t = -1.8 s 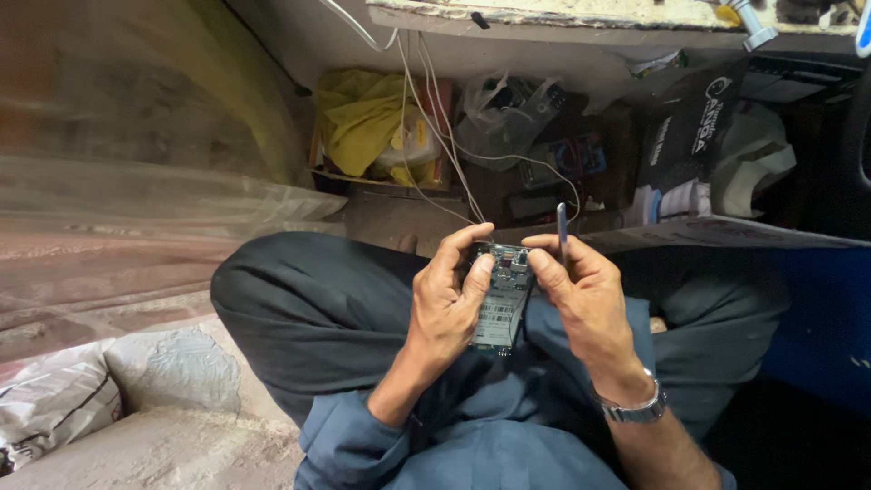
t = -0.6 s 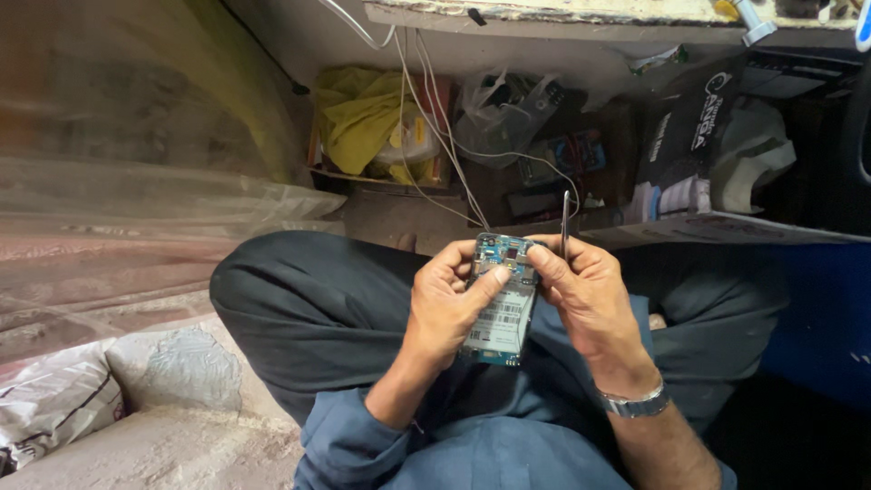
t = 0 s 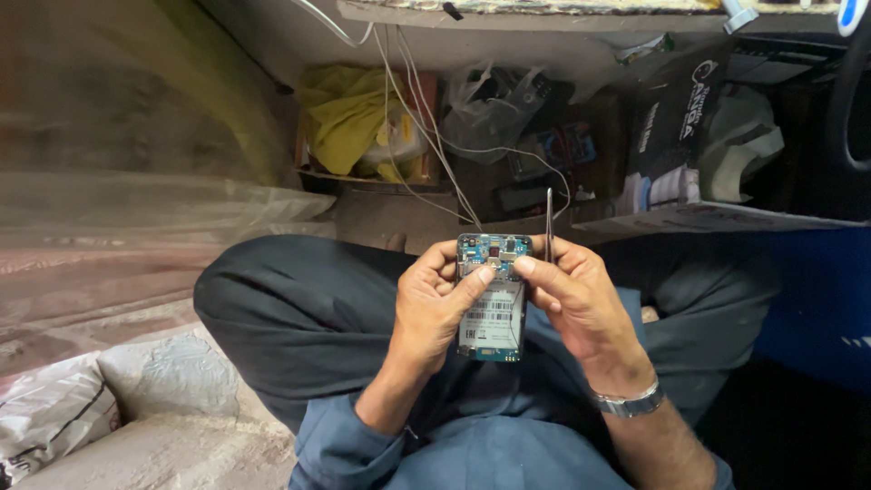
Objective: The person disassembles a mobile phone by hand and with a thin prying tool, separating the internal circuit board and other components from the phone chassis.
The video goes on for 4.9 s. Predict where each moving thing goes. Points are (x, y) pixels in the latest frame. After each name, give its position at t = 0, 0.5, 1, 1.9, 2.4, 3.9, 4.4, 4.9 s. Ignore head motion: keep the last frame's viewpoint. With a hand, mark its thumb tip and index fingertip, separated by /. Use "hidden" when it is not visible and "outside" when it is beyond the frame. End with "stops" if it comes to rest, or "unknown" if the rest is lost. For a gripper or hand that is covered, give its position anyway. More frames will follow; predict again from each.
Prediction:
opened phone with blue circuit board: (491, 297) (475, 283) (468, 273) (459, 262) (463, 269) (471, 280) (472, 283) (476, 286)
metal tweezers: (548, 231) (526, 265) (502, 276) (529, 279) (528, 283) (528, 275) (526, 282) (528, 271)
left hand: (486, 271)/(483, 245) (464, 257)/(457, 235) (458, 252)/(441, 235) (440, 242)/(421, 227) (443, 251)/(423, 238) (454, 269)/(431, 257) stops
right hand: (523, 261)/(510, 252) (489, 293)/(512, 273) (489, 280)/(505, 280) (509, 285)/(510, 283) (511, 277)/(523, 287) (505, 271)/(522, 282) (507, 276)/(507, 267) (505, 274)/(506, 282)

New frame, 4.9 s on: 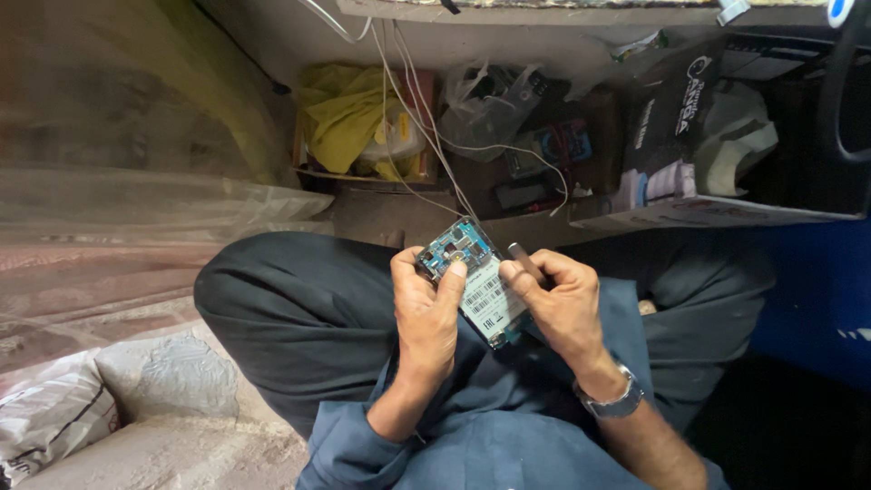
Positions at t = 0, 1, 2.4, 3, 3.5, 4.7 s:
opened phone with blue circuit board: (478, 282) (464, 281) (469, 280) (452, 270) (454, 270) (465, 279)
left hand: (459, 267)/(436, 251) (444, 257)/(419, 224) (454, 257)/(422, 213) (432, 248)/(397, 212) (435, 250)/(397, 211) (448, 258)/(410, 209)
right hand: (506, 270)/(508, 278) (528, 289)/(511, 289) (513, 282)/(514, 288) (506, 300)/(503, 287) (508, 296)/(502, 286) (504, 279)/(503, 282)

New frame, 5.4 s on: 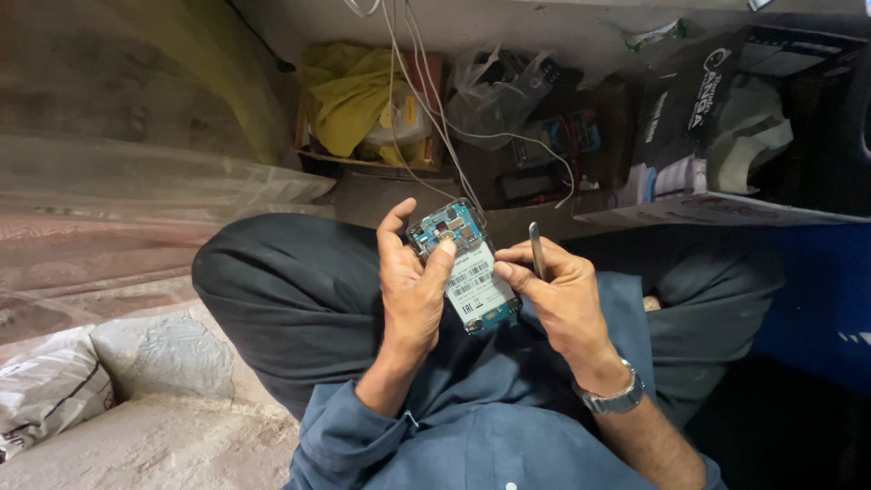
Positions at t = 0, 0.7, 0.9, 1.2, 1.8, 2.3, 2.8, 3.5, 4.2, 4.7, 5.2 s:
opened phone with blue circuit board: (465, 267) (474, 277) (477, 280) (475, 276) (472, 275) (469, 275) (470, 276) (473, 276) (480, 285) (482, 291) (483, 298)
metal tweezers: (538, 256) (533, 239) (534, 238) (541, 235) (535, 245) (539, 250) (541, 252) (539, 239) (533, 233) stops
left hand: (449, 245)/(413, 201) (466, 251)/(431, 197) (469, 254)/(435, 197) (460, 246)/(427, 193) (465, 247)/(423, 192) (453, 246)/(419, 193) (453, 246)/(421, 192) (466, 254)/(424, 190) (474, 258)/(468, 244) (480, 264)/(473, 247) (482, 266)/(477, 252)
right hand: (500, 272)/(498, 257) (511, 270)/(516, 271) (511, 265)/(520, 273) (523, 250)/(512, 272) (508, 273)/(507, 270) (520, 273)/(501, 272) (522, 277)/(503, 272) (511, 265)/(504, 257) (500, 260)/(499, 252) (506, 257)/(506, 251) (507, 256)/(506, 252)

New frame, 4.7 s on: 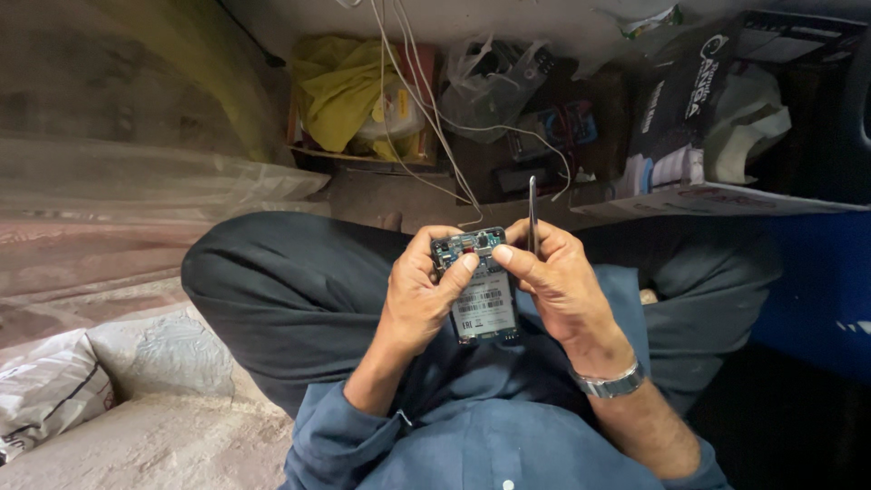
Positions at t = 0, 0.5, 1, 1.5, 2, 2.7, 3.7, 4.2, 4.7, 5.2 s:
opened phone with blue circuit board: (478, 286) (479, 292) (476, 294) (481, 286) (482, 282) (491, 280) (488, 273) (488, 277) (489, 295) (490, 302)
metal tweezers: (533, 220) (529, 220) (519, 222) (528, 212) (530, 212) (538, 209) (541, 214) (531, 219) (551, 209) (524, 234)
left hand: (475, 259)/(467, 241) (478, 261)/(472, 246) (473, 259)/(468, 245) (482, 259)/(476, 239) (472, 251)/(475, 232) (457, 249)/(474, 235) (473, 254)/(480, 232) (474, 250)/(483, 236) (489, 267)/(490, 247) (496, 283)/(482, 260)
right hand: (501, 251)/(502, 244) (502, 250)/(501, 245) (500, 252)/(488, 245) (503, 243)/(493, 236) (507, 244)/(502, 238) (514, 235)/(507, 233) (513, 244)/(512, 237) (497, 251)/(494, 235) (513, 244)/(513, 220) (504, 268)/(496, 252)

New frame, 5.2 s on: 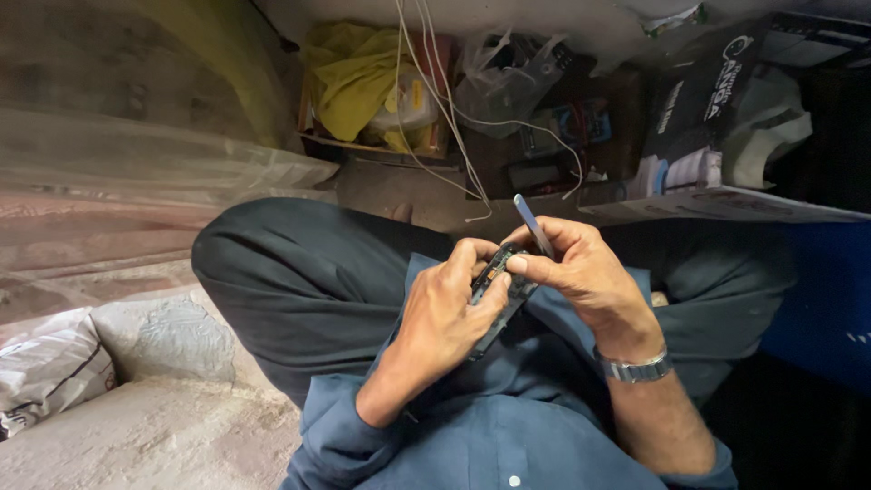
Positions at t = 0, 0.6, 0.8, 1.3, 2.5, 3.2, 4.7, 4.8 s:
opened phone with blue circuit board: (498, 297) (497, 292) (499, 288) (501, 291) (503, 261) (452, 255) (428, 262) (431, 262)
metal tweezers: (535, 229) (535, 220) (547, 217) (547, 219) (552, 229) outside outside outside
left hand: (505, 277)/(492, 254) (501, 272)/(491, 247) (493, 253)/(487, 236) (495, 256)/(489, 237) (497, 274)/(488, 252) (438, 210)/(445, 199) (411, 221)/(415, 214) (414, 221)/(419, 214)
right hand: (514, 263)/(505, 246) (518, 257)/(511, 241) (523, 259)/(518, 234) (517, 256)/(517, 243) (519, 271)/(517, 250) outside outside outside

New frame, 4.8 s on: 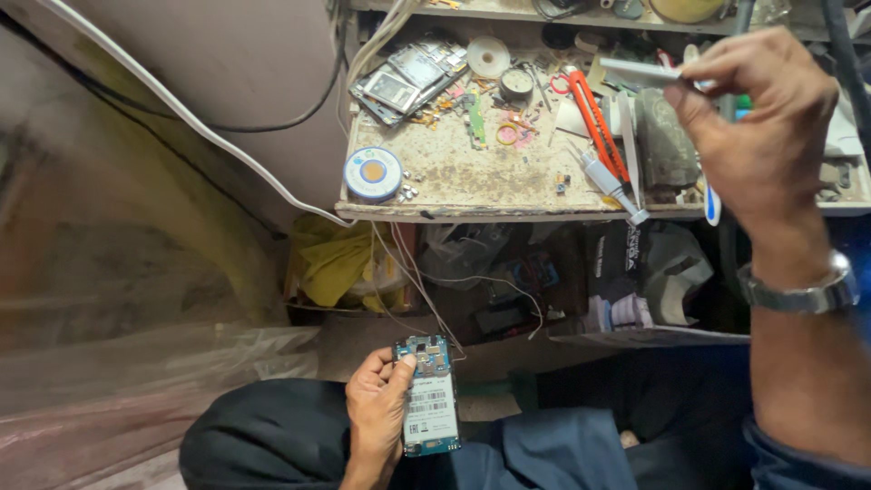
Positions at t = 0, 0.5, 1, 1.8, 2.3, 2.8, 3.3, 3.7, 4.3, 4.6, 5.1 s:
opened phone with blue circuit board: (427, 395) (422, 393) (423, 382) (428, 370) (428, 373) (428, 381) (428, 380) (429, 378) (427, 382) (428, 382) (450, 378)
white phone battery: (644, 72) (620, 108) stops
small gray screwdriver: (606, 180) (599, 176) (616, 151) outside outside outside (647, 67) (631, 111) (582, 130) (580, 129) (593, 214)
white plastic phone frame: hidden hidden outside outside outside outside (616, 44) (633, 77) (628, 82) stops
left hand: (408, 358)/(412, 351) (403, 357)/(405, 350) (404, 349)/(405, 343) (413, 343)/(410, 336) (413, 344)/(412, 339) (412, 349)/(413, 341) (411, 348)/(413, 341) (412, 347)/(415, 340) (411, 350)/(412, 342) (411, 349)/(412, 341) (431, 347)/(432, 335)
right hand: (664, 85)/(685, 70) (593, 194)/(616, 180) (609, 160)/(619, 156) outside outside outside (639, 81)/(642, 60) (618, 123)/(631, 99) (552, 141)/(561, 122) (551, 137)/(562, 117) (583, 224)/(588, 198)

